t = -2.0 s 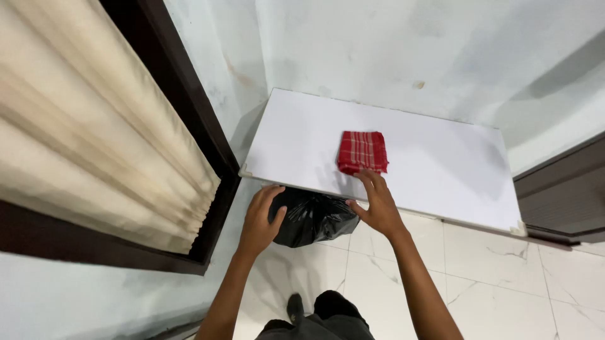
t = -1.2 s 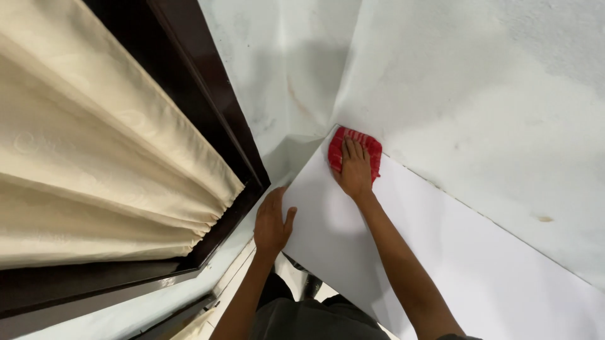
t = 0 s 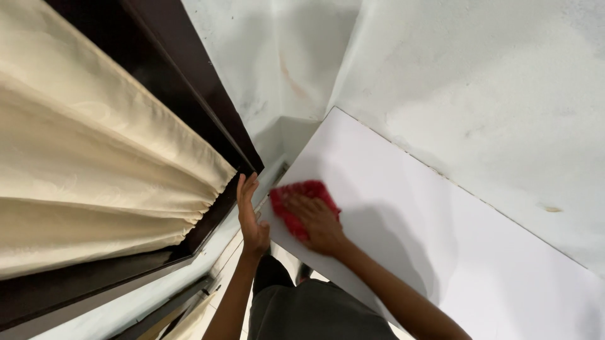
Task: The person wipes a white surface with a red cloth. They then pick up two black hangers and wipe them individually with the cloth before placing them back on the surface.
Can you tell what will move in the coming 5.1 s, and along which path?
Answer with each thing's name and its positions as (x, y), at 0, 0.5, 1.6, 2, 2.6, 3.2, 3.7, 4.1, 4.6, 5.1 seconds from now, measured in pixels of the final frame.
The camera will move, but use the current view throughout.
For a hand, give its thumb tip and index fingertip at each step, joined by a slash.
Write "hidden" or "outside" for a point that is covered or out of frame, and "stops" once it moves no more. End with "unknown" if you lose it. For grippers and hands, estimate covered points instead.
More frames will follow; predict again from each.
red checked cloth: (303, 205) (344, 192) (526, 266) (517, 276) (506, 267) (454, 274) outside (551, 334) (546, 304) (561, 339)
left hand: (266, 222)/(256, 181) (304, 193)/(294, 175) (387, 217)/(388, 188) (388, 218)/(389, 189) (387, 219)/(390, 190) (386, 221)/(388, 191) (385, 223)/(387, 193) (383, 222)/(384, 194) (385, 220)/(389, 192) (387, 220)/(389, 193)
right hand: (296, 230)/(293, 200) (324, 214)/(326, 184) (493, 263)/(519, 250) (481, 277)/(510, 263) (475, 272)/(503, 254) (413, 282)/(437, 259) (484, 333)/(516, 329) (520, 318)/(549, 316) (505, 298)/(538, 284) (513, 325)/(550, 313)

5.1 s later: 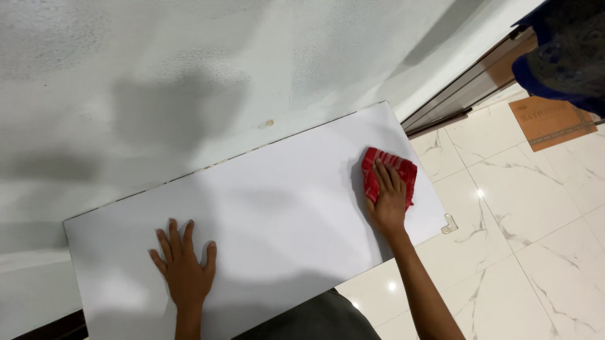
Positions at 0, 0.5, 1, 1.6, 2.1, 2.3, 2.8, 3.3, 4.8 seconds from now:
red checked cloth: (389, 177) (361, 140) (271, 187) (187, 211) (153, 330) (138, 267) (209, 301) (249, 266) (385, 242)
left hand: (211, 243)/(189, 223) (206, 243)/(176, 224) (160, 279)/(134, 258) (114, 339)/(90, 328) outside outside outside/(96, 330) (185, 316)/(172, 280) (289, 259)/(271, 233)
right hand: (369, 193)/(375, 163) (338, 153)/(349, 129) (263, 204)/(257, 184) (165, 225)/(171, 198) outside (140, 295)/(119, 267) (207, 333)/(194, 302) (235, 289)/(236, 258) (375, 263)/(379, 229)

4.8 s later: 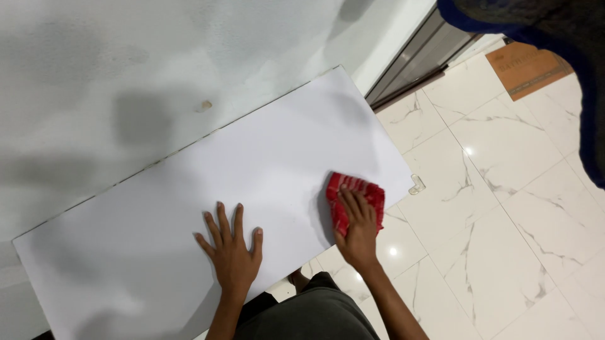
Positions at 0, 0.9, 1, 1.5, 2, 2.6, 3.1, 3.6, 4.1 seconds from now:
red checked cloth: (355, 200) (319, 231) (346, 225) (362, 194) (392, 176) (143, 287) (57, 256) (54, 247) (257, 219)
left hand: (259, 229)/(238, 206) (259, 230)/(238, 207) (259, 230)/(238, 207) (258, 231)/(237, 208) (218, 256)/(209, 233) outside outside outside (162, 271)/(160, 258)
right hand: (348, 222)/(347, 188) (321, 248)/(322, 220) (364, 225)/(353, 220) (349, 218)/(351, 189) (371, 194)/(379, 169) (159, 314)/(125, 300) (76, 280)/(60, 270) (77, 266)/(48, 258) (261, 245)/(244, 219)

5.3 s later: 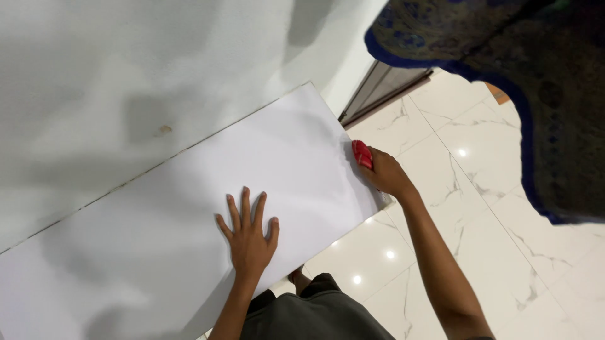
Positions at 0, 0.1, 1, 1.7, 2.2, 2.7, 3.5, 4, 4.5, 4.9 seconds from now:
red checked cloth: (363, 155) (377, 175) (293, 292) outside (339, 255) (361, 218) (327, 201) (231, 233) (222, 192) (184, 260)
left hand: (276, 221)/(263, 195) (275, 222)/(263, 197) (233, 305)/(236, 282) (203, 331)/(223, 297) (255, 293)/(252, 272) (300, 242)/(287, 217) (290, 245)/(276, 209) (226, 286)/(196, 266) (166, 339)/(136, 339) outside
right hand: (360, 165)/(364, 152) (375, 185)/(377, 175) (299, 286)/(291, 285) outside/(200, 339) (352, 243)/(340, 244) (350, 239)/(363, 217) (321, 228)/(319, 199) (238, 261)/(218, 238) (224, 216)/(211, 192) (196, 272)/(173, 256)

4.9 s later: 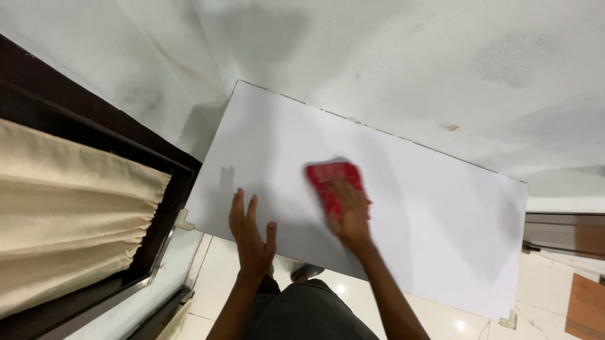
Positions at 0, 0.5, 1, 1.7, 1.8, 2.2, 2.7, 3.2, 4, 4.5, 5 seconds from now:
red checked cloth: (337, 189) (258, 180) (239, 134) (205, 178) (207, 176) (221, 160) (459, 314) outside outside outside hidden
left hand: (273, 223)/(254, 197) (252, 211)/(236, 186) (258, 234)/(241, 197) (182, 233)/(148, 216) (180, 233)/(148, 214) (196, 226)/(169, 199) (344, 245)/(348, 210) outside outside outside unknown
right hand: (332, 206)/(335, 179) (261, 208)/(256, 178) (236, 160)/(227, 136) (205, 203)/(200, 187) (210, 197)/(206, 182) (218, 192)/(207, 164) (432, 319)/(455, 308) outside outside outside unknown

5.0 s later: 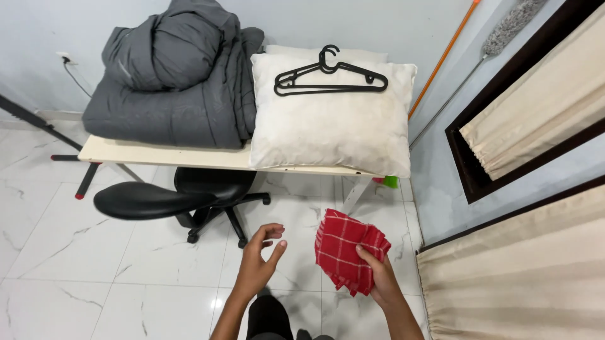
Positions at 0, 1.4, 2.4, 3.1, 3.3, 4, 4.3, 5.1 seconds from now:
red checked cloth: (350, 250) (457, 298) outside outside hidden hidden hidden hidden
black plastic hanger: (331, 76) (431, 231) outside hidden hidden hidden hidden hidden
black plastic hanger: (331, 81) (432, 228) outside hidden hidden hidden hidden hidden
left hand: (288, 242)/(283, 229) (409, 197)/(403, 198) outside outside unknown
right hand: (360, 247)/(358, 236) (469, 306)/(479, 311) outside unknown

